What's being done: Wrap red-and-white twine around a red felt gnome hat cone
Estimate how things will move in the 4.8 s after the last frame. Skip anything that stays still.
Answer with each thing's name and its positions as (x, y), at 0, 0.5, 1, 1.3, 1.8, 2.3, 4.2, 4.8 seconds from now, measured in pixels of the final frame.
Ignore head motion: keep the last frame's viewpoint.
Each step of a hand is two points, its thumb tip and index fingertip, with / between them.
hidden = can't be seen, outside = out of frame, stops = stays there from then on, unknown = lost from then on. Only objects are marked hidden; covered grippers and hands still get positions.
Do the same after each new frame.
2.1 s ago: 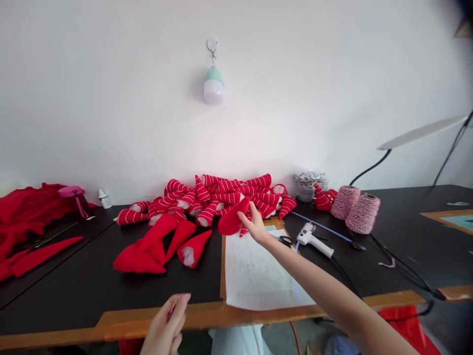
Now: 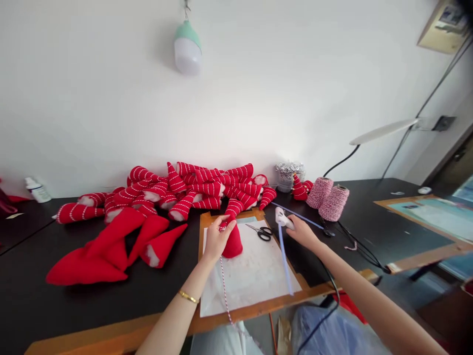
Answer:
red-and-white twine: (224, 286) (222, 277) (224, 276) (224, 277) (224, 278) (224, 278) (224, 278) (228, 278)
white hot glue gun: (283, 219) (259, 223) (257, 230) (257, 230) (258, 230) (256, 230) hidden (258, 219)
left hand: (234, 220)/(232, 216) (224, 216)/(221, 212) (230, 217)/(227, 215) (231, 217)/(228, 216) (230, 218)/(228, 216) (231, 218)/(228, 216) (230, 217)/(228, 216) (239, 221)/(232, 221)
right hand: (287, 229)/(287, 223) (248, 228)/(248, 232) (245, 235)/(247, 242) stops

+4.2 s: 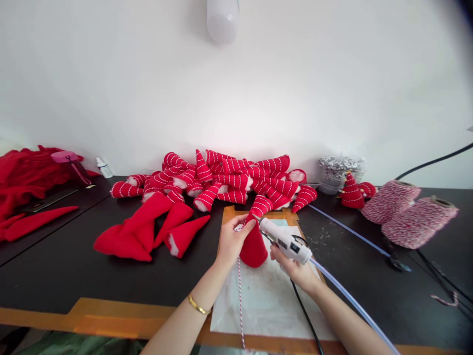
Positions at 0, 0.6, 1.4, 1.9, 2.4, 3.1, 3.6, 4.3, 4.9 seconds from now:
red felt gnome hat cone: (253, 246) (265, 253) (270, 261) (266, 272) (268, 277) (275, 260) (272, 269) stops
red-and-white twine: (240, 294) (245, 298) (249, 295) (246, 304) (248, 304) (246, 294) stops
left hand: (255, 220)/(252, 217) (266, 229)/(256, 224) (259, 224)/(254, 229) (236, 213)/(240, 238) (236, 214)/(237, 240) (268, 230)/(263, 235) (263, 226)/(257, 234) (268, 229)/(260, 234) (267, 228)/(258, 233)

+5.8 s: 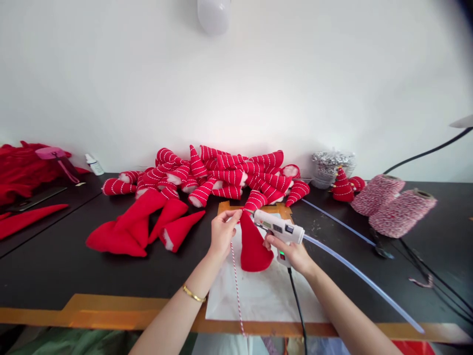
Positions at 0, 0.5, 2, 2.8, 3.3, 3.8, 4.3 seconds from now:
red felt gnome hat cone: (253, 247) (253, 248) (252, 249) (258, 248) outside outside outside
red-and-white twine: (236, 282) (236, 283) (236, 282) (236, 281) (263, 353) outside outside
white hot glue gun: (281, 229) (279, 228) (278, 227) (331, 228) (339, 236) stops
left hand: (244, 211)/(240, 215) (244, 212)/(241, 216) (244, 213)/(239, 219) (251, 214)/(241, 219) (293, 286)/(272, 267) outside/(258, 351) unknown
right hand: (266, 236)/(268, 244) (266, 235)/(267, 244) (266, 236)/(265, 246) (325, 236)/(331, 237) (314, 319)/(281, 272) outside/(267, 340) outside

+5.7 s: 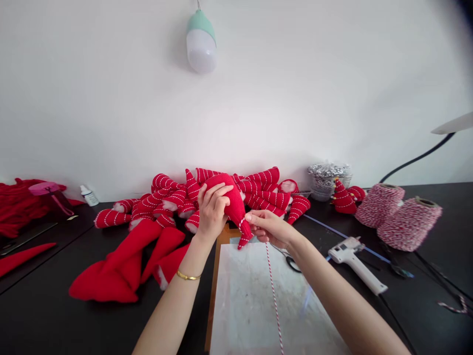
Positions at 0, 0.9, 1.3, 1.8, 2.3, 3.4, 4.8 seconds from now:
red felt gnome hat cone: (230, 197) (236, 204) (232, 202) (228, 204) (229, 202) (230, 197) (236, 207)
red-and-white twine: (272, 286) (278, 297) (274, 294) (271, 295) (278, 289) (270, 292) (277, 296)
left hand: (230, 202)/(228, 208) (242, 193)/(233, 187) (221, 184)/(243, 192) (215, 189)/(238, 186) (233, 188)/(231, 188) (217, 185)/(239, 187) (243, 197)/(236, 188)
right hand: (246, 216)/(252, 226) (237, 229)/(246, 235) (242, 221)/(244, 228) (239, 221)/(239, 226) (247, 213)/(250, 220) (244, 217)/(249, 224) (239, 229)/(246, 234)

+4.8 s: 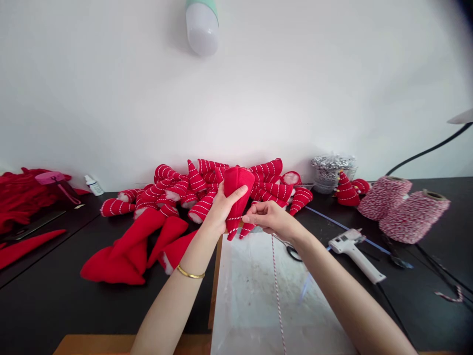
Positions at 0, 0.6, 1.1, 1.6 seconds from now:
red felt gnome hat cone: (237, 197) (234, 194) (240, 187) (238, 199)
left hand: (245, 188)/(237, 178) (218, 176)/(244, 182) (245, 185)/(225, 172) (241, 185)/(239, 180)
right hand: (241, 218)/(247, 223) (243, 208)/(246, 214) (245, 209)/(251, 212) (250, 210)/(254, 216)

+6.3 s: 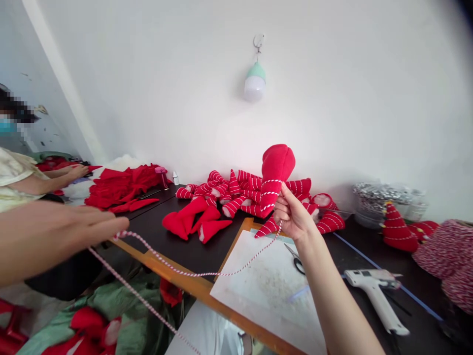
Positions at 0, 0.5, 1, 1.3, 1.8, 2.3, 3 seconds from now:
red felt gnome hat cone: (275, 176) (261, 185) (262, 180) (247, 186) (258, 200) stops
red-and-white twine: (200, 274) (188, 280) (256, 255) (254, 249) (257, 241) (259, 240) (255, 246)
right hand: (280, 184)/(286, 198) (271, 193)/(276, 208) (269, 186)/(276, 202) (250, 201)/(254, 203) (263, 198)/(265, 206) (262, 197)/(265, 205) (260, 197)/(261, 205)

